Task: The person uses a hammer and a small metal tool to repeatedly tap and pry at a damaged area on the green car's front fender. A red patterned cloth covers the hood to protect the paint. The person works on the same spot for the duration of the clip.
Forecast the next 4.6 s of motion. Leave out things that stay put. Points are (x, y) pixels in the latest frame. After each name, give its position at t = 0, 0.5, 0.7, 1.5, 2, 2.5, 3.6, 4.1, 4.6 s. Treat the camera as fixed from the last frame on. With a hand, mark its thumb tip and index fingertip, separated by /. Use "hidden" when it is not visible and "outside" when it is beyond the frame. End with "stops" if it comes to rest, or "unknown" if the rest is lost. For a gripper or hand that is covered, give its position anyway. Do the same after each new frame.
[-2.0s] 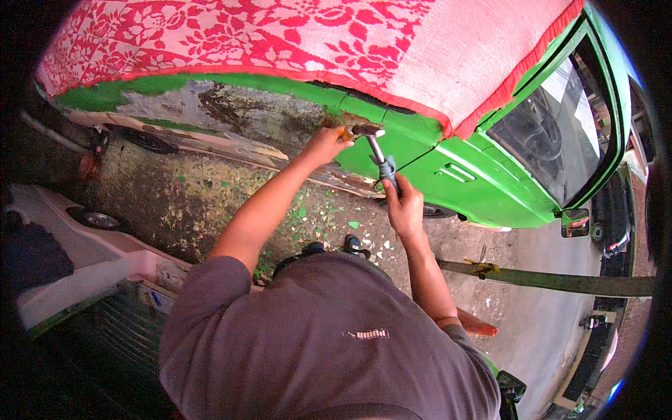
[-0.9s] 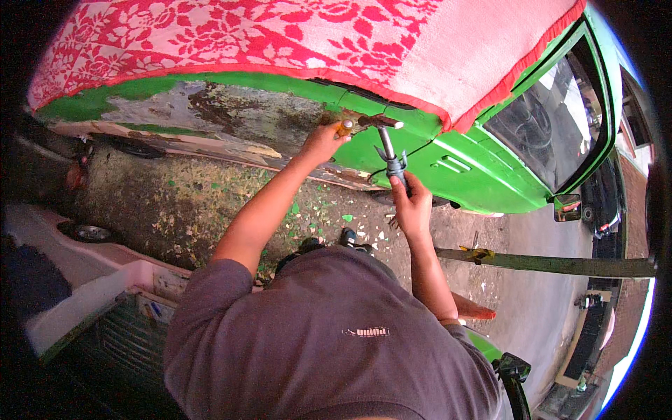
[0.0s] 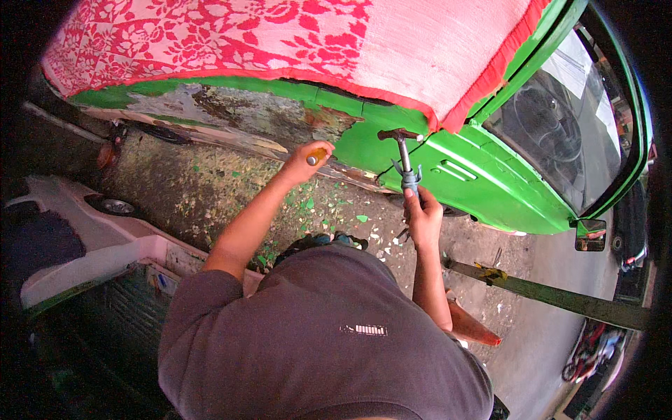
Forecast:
hammer with grey-wrapped handle: (407, 171) (394, 159) (391, 147) (384, 150) (399, 145) (382, 151) (403, 157) (401, 164) (402, 158)
small chisel with amber handle: (316, 156) (330, 122) (335, 126) (348, 128) (350, 124) (349, 129) (315, 135) (310, 140) (314, 134)
left hand: (326, 157)/(327, 153) (336, 136)/(335, 132) (339, 139)/(338, 136) (346, 139)/(349, 140) (348, 140)/(349, 140) (344, 142)/(347, 142) (331, 141)/(324, 138) stops
right hand: (407, 190)/(406, 191) (394, 184)/(400, 176) (384, 175)/(391, 163) (392, 170)/(400, 158) (394, 173)/(402, 161) (389, 177)/(398, 165) (399, 182)/(404, 175) (394, 193)/(394, 179) (387, 181)/(394, 178)

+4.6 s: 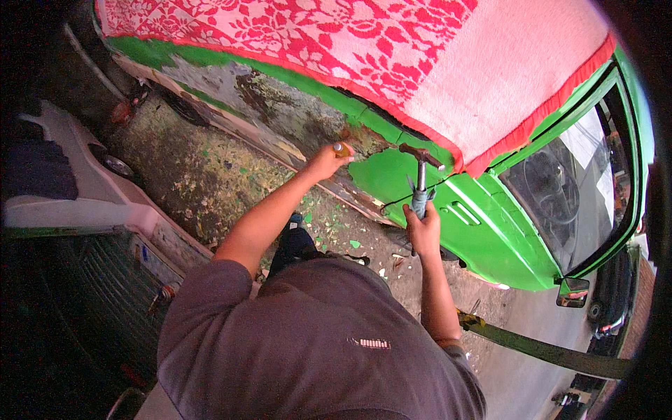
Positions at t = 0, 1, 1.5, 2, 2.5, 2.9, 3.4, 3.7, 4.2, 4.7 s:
hammer with grey-wrapped handle: (421, 191) (391, 166) (391, 177) (397, 180) (388, 179) (385, 186) (399, 187) (397, 175) (395, 170) (396, 168)
small chisel with amber handle: (341, 150) (354, 154) (361, 155) (356, 150) (356, 156) (351, 165) (339, 182) (352, 152) (360, 147) (362, 149)
left hand: (352, 159)/(351, 154) (360, 162)/(358, 157) (362, 165)/(361, 159) (363, 159)/(363, 153) (363, 162)/(360, 158) (357, 167)/(354, 162) (348, 182)/(349, 175) (358, 162)/(358, 157) (364, 158)/(361, 151) (364, 159)/(363, 152)
right hand: (404, 209)/(409, 208) (389, 189)/(398, 180) (392, 199)/(399, 191) (395, 199)/(402, 197) (393, 197)/(398, 198) (389, 206)/(392, 207) (399, 206)/(399, 209) (397, 198)/(401, 198) (392, 190)/(399, 186) (397, 185)/(404, 183)

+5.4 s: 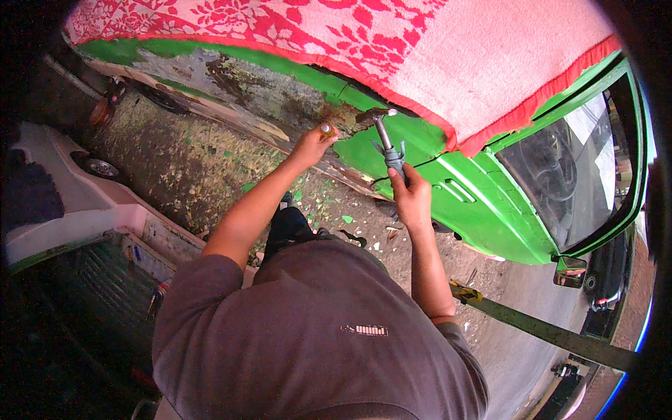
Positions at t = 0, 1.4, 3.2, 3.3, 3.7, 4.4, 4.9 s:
hammer with grey-wrapped handle: (390, 149) (387, 154) (402, 164) (401, 164) (394, 159) (399, 158) (419, 157)
small chisel with amber handle: (327, 132) (336, 131) (323, 143) (322, 142) (337, 133) (347, 120) (360, 120)
left hand: (336, 139)/(335, 135) (345, 141)/(346, 135) (336, 147)/(335, 143) (337, 146)/(337, 143) (347, 140)/(346, 135) (352, 133)/(352, 129) (364, 132)/(361, 126)
right hand: (390, 171)/(397, 173) (384, 179)/(393, 170) (401, 188)/(407, 189) (400, 188)/(406, 190) (395, 186)/(401, 185) (397, 186)/(405, 177) (411, 184)/(414, 182)

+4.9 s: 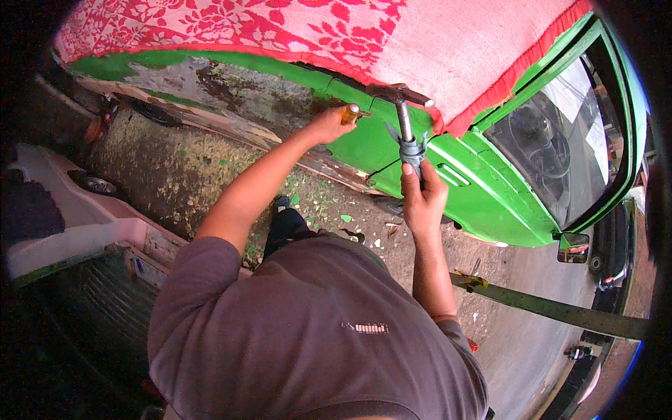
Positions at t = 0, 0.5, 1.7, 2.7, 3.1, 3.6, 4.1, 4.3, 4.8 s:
hammer with grey-wrapped handle: (408, 141) (386, 139) (408, 159) (352, 150) (353, 143) (353, 140) (358, 146) stops
small chisel with amber handle: (350, 114) (347, 116) (318, 128) (331, 125) (334, 120) (328, 121) (317, 127) (318, 131) (327, 131)
left hand: (355, 126)/(351, 121) (350, 129)/(349, 127) (332, 135)/(332, 131) (338, 132)/(335, 128) (342, 131)/(341, 129) (334, 131)/(335, 129) (330, 135)/(330, 129) (330, 138)/(330, 133) (335, 138)/(335, 131)
right hand: (402, 167)/(406, 166) (390, 162)/(398, 159) (407, 182)/(407, 187) (350, 173)/(364, 167) (352, 165)/(365, 161) (353, 161)/(365, 156) (361, 165)/(367, 169) (357, 168)/(366, 164) (357, 168)/(367, 154)

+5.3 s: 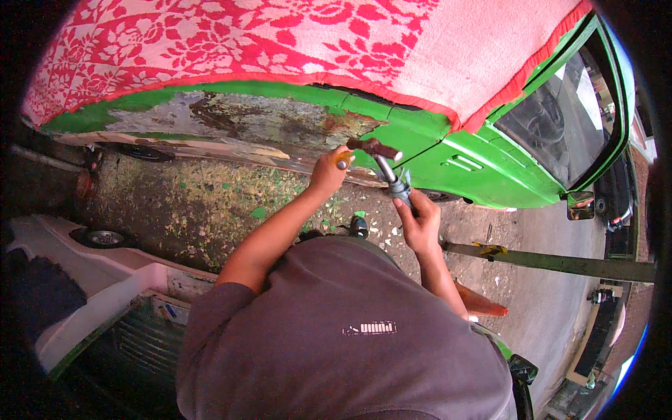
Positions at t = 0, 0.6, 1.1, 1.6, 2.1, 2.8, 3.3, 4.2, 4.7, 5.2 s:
hammer with grey-wrapped handle: (394, 182) (413, 181) (425, 193) (416, 197) (412, 194) (364, 162) (397, 151) (397, 155) (396, 156) (373, 159)
small chisel with amber handle: (343, 161) (332, 162) (332, 142) (337, 140) (333, 143) (331, 135) (338, 135) stops
left hand: (352, 158)/(349, 151) (344, 161)/(343, 152) (345, 147)/(342, 141) (349, 147)/(346, 140) (345, 149)/(347, 144) (340, 145)/(342, 138) (349, 146)/(351, 142) stops
right hand: (394, 200)/(398, 188) (411, 204)/(416, 194) (402, 210)/(410, 214) (397, 217)/(406, 219) (395, 215)/(404, 217) (373, 183)/(379, 164) (400, 176)/(407, 171) (400, 178)/(406, 173) (399, 180)/(407, 175) (383, 183)/(390, 164)

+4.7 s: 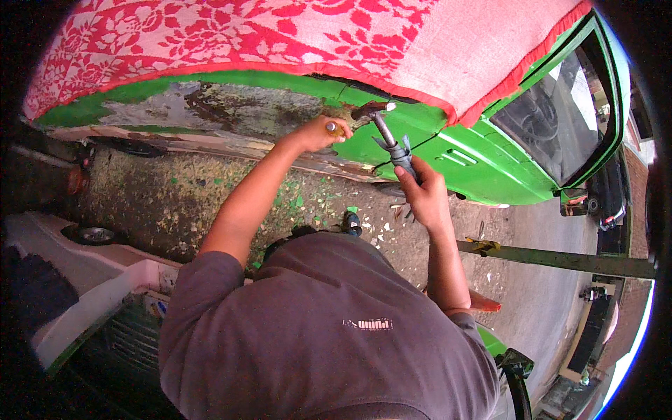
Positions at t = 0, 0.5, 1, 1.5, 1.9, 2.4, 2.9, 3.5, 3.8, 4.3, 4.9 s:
hammer with grey-wrapped handle: (394, 148) (371, 151) (405, 147) (398, 146) (385, 152) (417, 150) (419, 154) (407, 146) (392, 138) (433, 131) (435, 134)
small chisel with amber handle: (335, 129) (336, 129) (337, 124) (343, 121) (342, 131) (335, 115) (342, 121) (345, 116) (353, 115) (343, 103) (355, 103)
left hand: (343, 142)/(348, 137) (344, 144)/(347, 140) (345, 138)/(349, 133) (351, 136)/(354, 131) (340, 145)/(343, 140) (351, 128)/(348, 118) (361, 133)/(357, 122) (362, 127)/(356, 121) (363, 128)/(359, 120) (363, 114)/(356, 112) (369, 118)/(368, 113)
right hand: (397, 171)/(403, 167) (380, 174)/(387, 156) (404, 170)/(410, 159) (399, 169)/(405, 158) (394, 175)/(401, 163) (417, 172)/(419, 169) (417, 178)/(419, 169) (409, 174)/(413, 163) (405, 161)/(409, 147) (433, 157)/(433, 148) (437, 158)/(436, 152)

